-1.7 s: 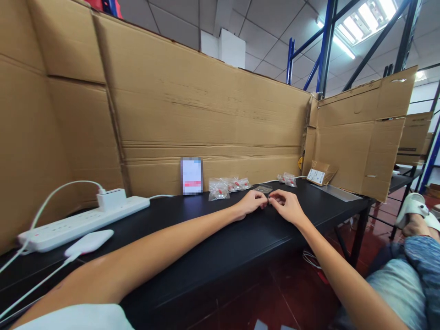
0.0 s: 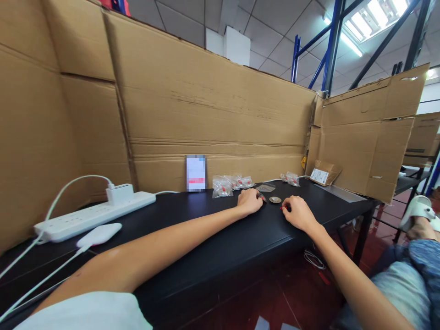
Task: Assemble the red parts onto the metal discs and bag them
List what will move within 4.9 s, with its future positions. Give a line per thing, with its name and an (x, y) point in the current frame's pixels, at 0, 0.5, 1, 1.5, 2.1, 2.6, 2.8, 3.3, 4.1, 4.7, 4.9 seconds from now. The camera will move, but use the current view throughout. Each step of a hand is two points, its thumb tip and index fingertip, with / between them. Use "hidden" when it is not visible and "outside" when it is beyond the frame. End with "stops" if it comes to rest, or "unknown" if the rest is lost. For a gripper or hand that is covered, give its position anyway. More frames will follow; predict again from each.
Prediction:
round metal disc: (275, 199) (275, 199) (278, 200) (283, 197) (281, 200) (283, 201) (284, 200) (286, 201) stops
left hand: (261, 201)/(262, 202) (273, 197)/(276, 193) (279, 198)/(278, 196) (282, 192)/(285, 195) (282, 193)/(285, 198) (284, 194)/(286, 199) (285, 194)/(286, 199) (287, 196)/(289, 202) (288, 201)/(286, 200) (288, 201)/(284, 199) (289, 197)/(284, 198)
right hand: (285, 208)/(283, 211) (286, 203)/(283, 205) (284, 204)/(279, 204) (290, 197)/(285, 200) (287, 198)/(283, 201) (288, 200)/(282, 201) (289, 199)/(284, 200) (290, 199)/(287, 202) (289, 200)/(284, 201) (283, 199)/(284, 190) (282, 203)/(284, 196)

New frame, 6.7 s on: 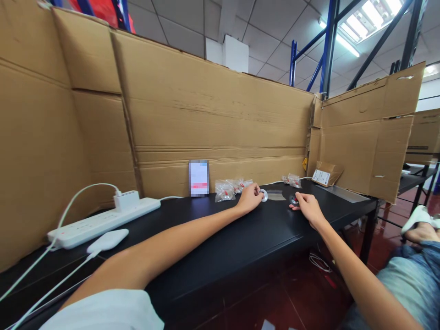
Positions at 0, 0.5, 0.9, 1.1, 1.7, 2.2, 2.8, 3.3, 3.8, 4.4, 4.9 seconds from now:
small red part: (294, 204) (282, 203) (279, 201) (279, 201) (280, 200) (285, 198) (288, 201) (288, 200) (289, 203) (291, 205) (290, 209)
round metal disc: (294, 201) (281, 199) (280, 196) (280, 196) (281, 197) (285, 198) (287, 201) (286, 202) (286, 206) (287, 209) (287, 212)
round metal disc: (264, 195) (277, 199) (278, 196) (278, 196) (279, 197) (284, 198) (285, 201) (284, 202) (285, 206) (286, 210) (285, 213)
left hand: (261, 195)/(260, 194) (278, 196)/(280, 195) (278, 190)/(279, 191) (278, 188)/(279, 191) (281, 190)/(282, 193) (284, 194)/(285, 193) (288, 198)/(289, 195) (289, 195)/(288, 201) (292, 198)/(290, 204) (294, 201)/(291, 209) (297, 205)/(291, 213)
right hand: (294, 194)/(291, 201) (282, 204)/(278, 191) (280, 208)/(278, 189) (280, 209)/(278, 188) (285, 204)/(277, 193) (287, 200)/(285, 188) (289, 202)/(290, 204) (291, 202)/(291, 205) (292, 203)/(294, 209) (294, 208)/(288, 198) (293, 214)/(286, 209)

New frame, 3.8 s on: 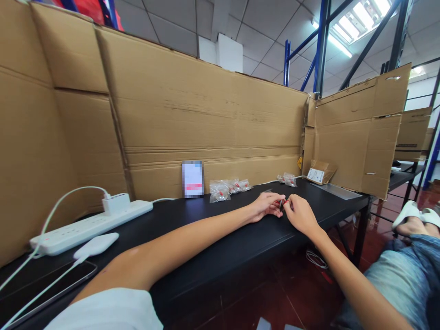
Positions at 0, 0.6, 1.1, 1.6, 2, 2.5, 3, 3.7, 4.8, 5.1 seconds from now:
small red part: (284, 202) (285, 204) (284, 208) (283, 208) (282, 205) (287, 202) (287, 202) (294, 199) (297, 197) (293, 198)
round metal disc: (281, 204) (282, 208) (282, 211) (280, 210) (278, 204) (284, 200) (284, 200) (292, 197) (295, 195) (291, 197)
round metal disc: (280, 204) (280, 209) (280, 212) (278, 211) (277, 205) (283, 201) (284, 201) (291, 197) (295, 195) (290, 197)
clear zip bag: (267, 195) (267, 195) (267, 195) (267, 195) (267, 195) (267, 195) (270, 197) (273, 201) (281, 198) (281, 199)
left hand: (286, 197)/(285, 203) (288, 199)/(286, 207) (292, 204)/(286, 212) (289, 204)/(287, 211) (284, 195)/(283, 211) (274, 191)/(270, 197) (271, 199)/(263, 196) (277, 195)/(276, 193) (282, 187)/(279, 189) (284, 189)/(281, 190)
right hand: (287, 202)/(288, 208) (288, 206)/(283, 197) (288, 212)/(281, 208) (285, 211)/(285, 207) (282, 205)/(283, 208) (287, 200)/(288, 205) (287, 200)/(289, 204) (295, 199)/(296, 202) (299, 197)/(300, 200) (294, 198)/(295, 201)

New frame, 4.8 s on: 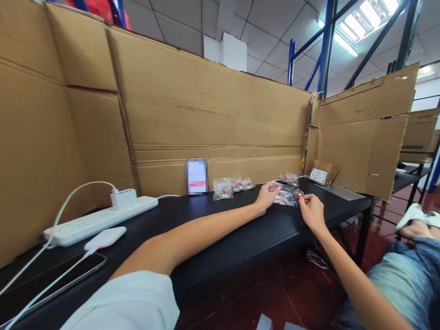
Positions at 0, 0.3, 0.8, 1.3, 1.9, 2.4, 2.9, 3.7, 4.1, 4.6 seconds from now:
small red part: (299, 196) (295, 198) (291, 202) (290, 203) (291, 206) (291, 204) (292, 205) (292, 203) (293, 207) (294, 209)
round metal disc: (298, 194) (293, 196) (289, 200) (287, 201) (291, 206) (290, 206) (292, 207) (290, 205) (293, 208) (293, 211)
round metal disc: (297, 194) (293, 196) (289, 200) (286, 201) (290, 207) (289, 207) (291, 208) (290, 206) (292, 209) (292, 212)
clear zip bag: (285, 195) (285, 197) (284, 204) (286, 203) (292, 201) (289, 199) (291, 201) (290, 203) (292, 205) (292, 208)
left hand: (285, 186)/(281, 188) (286, 188)/(283, 189) (291, 204)/(293, 196) (295, 201)/(292, 195) (294, 195)/(288, 194) (289, 192)/(283, 193) (286, 194)/(283, 194) (284, 192)/(284, 193) (286, 192)/(286, 195) (290, 196)/(288, 199)
right hand: (301, 197)/(302, 199) (296, 198)/(297, 201) (293, 201)/(294, 202) (294, 200)/(290, 202) (299, 196)/(303, 198) (294, 191)/(296, 191) (294, 191)/(298, 191) (297, 195)/(294, 195) (289, 195)/(294, 194) (288, 198)/(293, 196)

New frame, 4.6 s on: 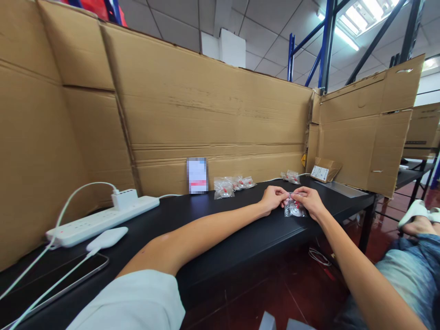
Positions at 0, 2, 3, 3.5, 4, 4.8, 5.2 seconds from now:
clear zip bag: (294, 206) (225, 188) stops
clear zip bag: hidden hidden hidden hidden (282, 185) (292, 198) (288, 190)
clear bags of discs and red parts: (291, 177) (291, 177) (291, 177) (287, 175) (280, 190) (278, 208) (274, 207)
left hand: (292, 194)/(290, 197) (230, 180)/(230, 177) (303, 189)/(297, 183) (302, 184)/(296, 176) (290, 203)/(293, 194) (289, 198)/(285, 197) (280, 186)/(281, 188)
right hand: (290, 195)/(294, 194) (298, 195)/(298, 195) (298, 195)/(298, 196) (297, 196)/(296, 197) (297, 197)/(297, 196) (296, 187)/(291, 197) (300, 190)/(299, 189)

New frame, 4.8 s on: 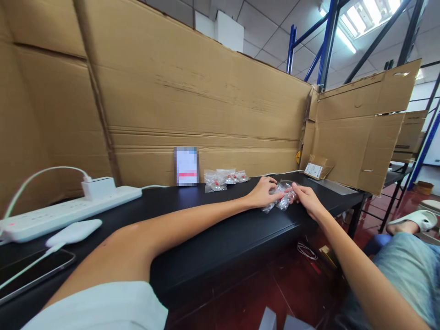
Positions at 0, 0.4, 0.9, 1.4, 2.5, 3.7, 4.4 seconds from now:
clear zip bag: (287, 193) (283, 186) (285, 184) (289, 188) (289, 189) (289, 186) (225, 201)
metal disc with red part: (290, 194) (284, 188) (286, 190) (291, 190) (295, 190) (302, 187) (303, 190)
left hand: (283, 194)/(279, 193) (275, 181)/(276, 183) (279, 178)/(280, 181) (286, 179)/(286, 181) (287, 189)/(285, 181) (285, 176)/(285, 180) (231, 193)/(234, 187)
right hand: (292, 183)/(286, 193) (296, 186)/(294, 185) (290, 192)/(286, 184) (294, 186)/(294, 188) (294, 190)/(293, 189) (307, 183)/(308, 186) (306, 183)/(308, 187)

